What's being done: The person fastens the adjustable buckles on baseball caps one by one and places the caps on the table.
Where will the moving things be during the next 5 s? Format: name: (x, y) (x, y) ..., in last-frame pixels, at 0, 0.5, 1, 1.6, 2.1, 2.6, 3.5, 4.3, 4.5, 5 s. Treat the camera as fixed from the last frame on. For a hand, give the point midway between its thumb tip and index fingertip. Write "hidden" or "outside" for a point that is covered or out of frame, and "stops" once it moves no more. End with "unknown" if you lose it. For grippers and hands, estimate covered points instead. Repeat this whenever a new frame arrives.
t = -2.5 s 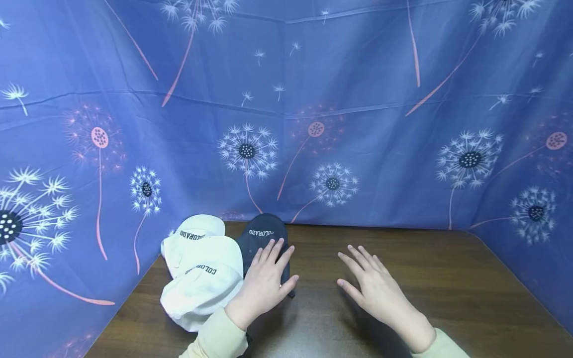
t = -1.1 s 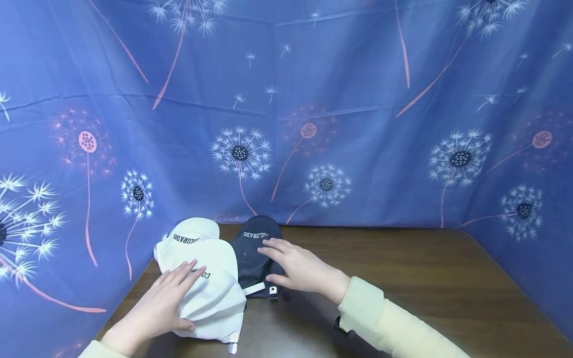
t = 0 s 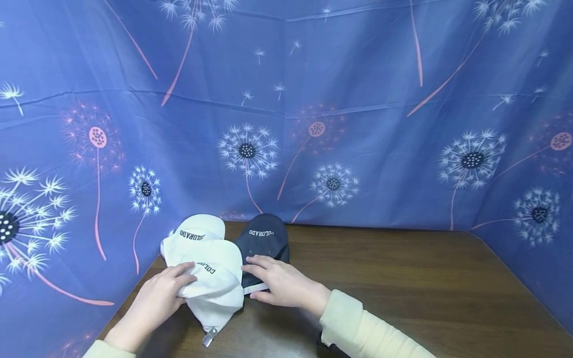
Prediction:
white baseball cap: (212, 281) (215, 271) (218, 259) (227, 251) (242, 241) (266, 241) (301, 237) (324, 251) (327, 253) (323, 260)
left hand: (192, 291) (195, 262) (198, 244) (211, 228) (236, 217) (266, 215) (293, 218) (310, 249) (310, 253) (304, 257)
right hand: (250, 284) (246, 281) (251, 266) (253, 245) (261, 229) (283, 227) (325, 232) (345, 247) (347, 250) (346, 256)

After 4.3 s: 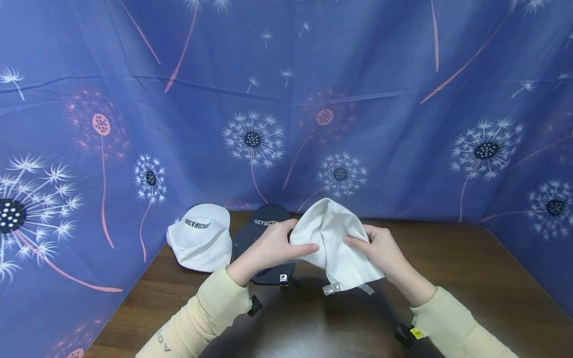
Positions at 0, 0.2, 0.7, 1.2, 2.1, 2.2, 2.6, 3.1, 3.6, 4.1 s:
white baseball cap: (334, 245) (336, 247) (333, 254) (331, 252) (324, 243) stops
left hand: (317, 241) (317, 245) (311, 249) (308, 245) (307, 237) (307, 236) (306, 236) (306, 237) (305, 240) (302, 243)
right hand: (352, 240) (354, 243) (353, 248) (356, 243) (353, 270) (351, 274) (346, 274) (352, 273) (360, 265) (371, 245)

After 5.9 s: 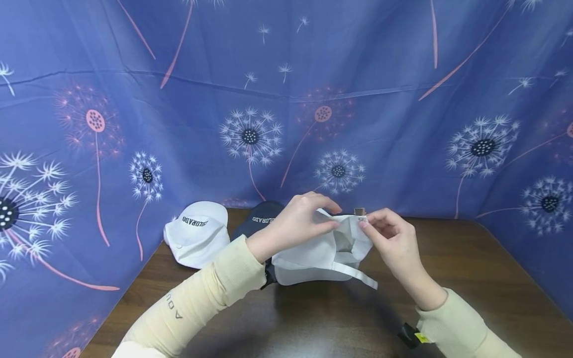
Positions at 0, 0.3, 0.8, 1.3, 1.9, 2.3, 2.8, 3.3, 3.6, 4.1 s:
left hand: (346, 219) (351, 222) (352, 222) (350, 224) (349, 226) (350, 226) (349, 227) (349, 229) (352, 231) (357, 240)
right hand: (368, 224) (368, 224) (368, 223) (366, 218) (366, 220) (365, 224) (360, 233) (358, 241) stops

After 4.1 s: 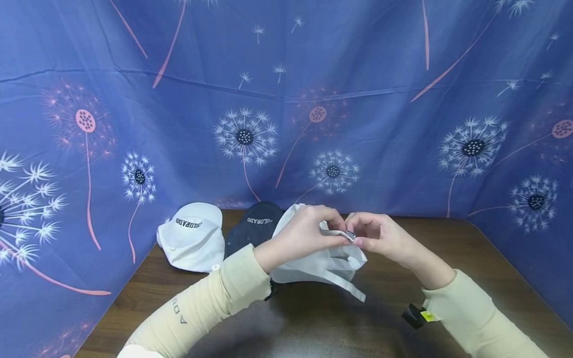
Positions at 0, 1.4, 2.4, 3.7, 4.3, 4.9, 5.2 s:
left hand: (353, 240) (343, 234) (348, 239) (330, 283) (341, 300) (352, 299) (352, 299)

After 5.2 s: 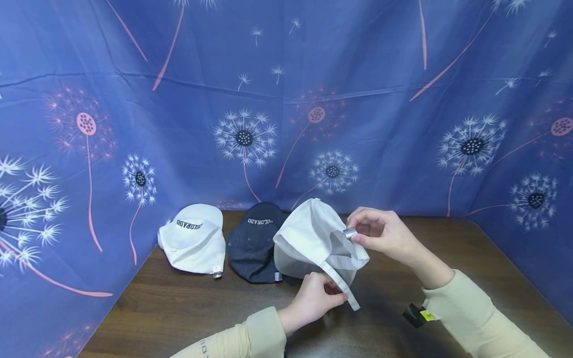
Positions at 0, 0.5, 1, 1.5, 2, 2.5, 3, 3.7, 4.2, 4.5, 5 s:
left hand: (352, 299) (351, 302) (343, 290) (332, 266) (326, 232) (314, 203) (315, 197) (314, 208) (316, 212) (319, 216) (322, 217)
right hand: (357, 236) (358, 234) (358, 232) (357, 230) (361, 220) (362, 209) (362, 207) (361, 221) (355, 224) stops

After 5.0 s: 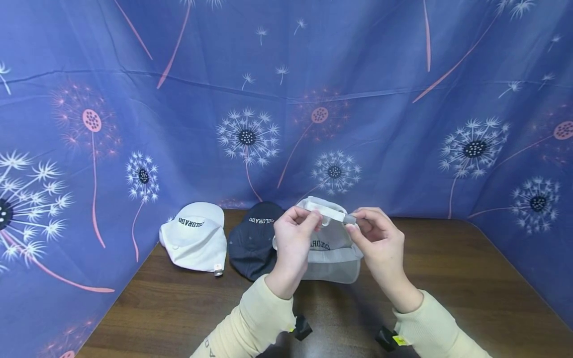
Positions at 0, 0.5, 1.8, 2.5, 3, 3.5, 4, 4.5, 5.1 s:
left hand: (325, 216) (328, 214) (338, 219) (342, 221) stops

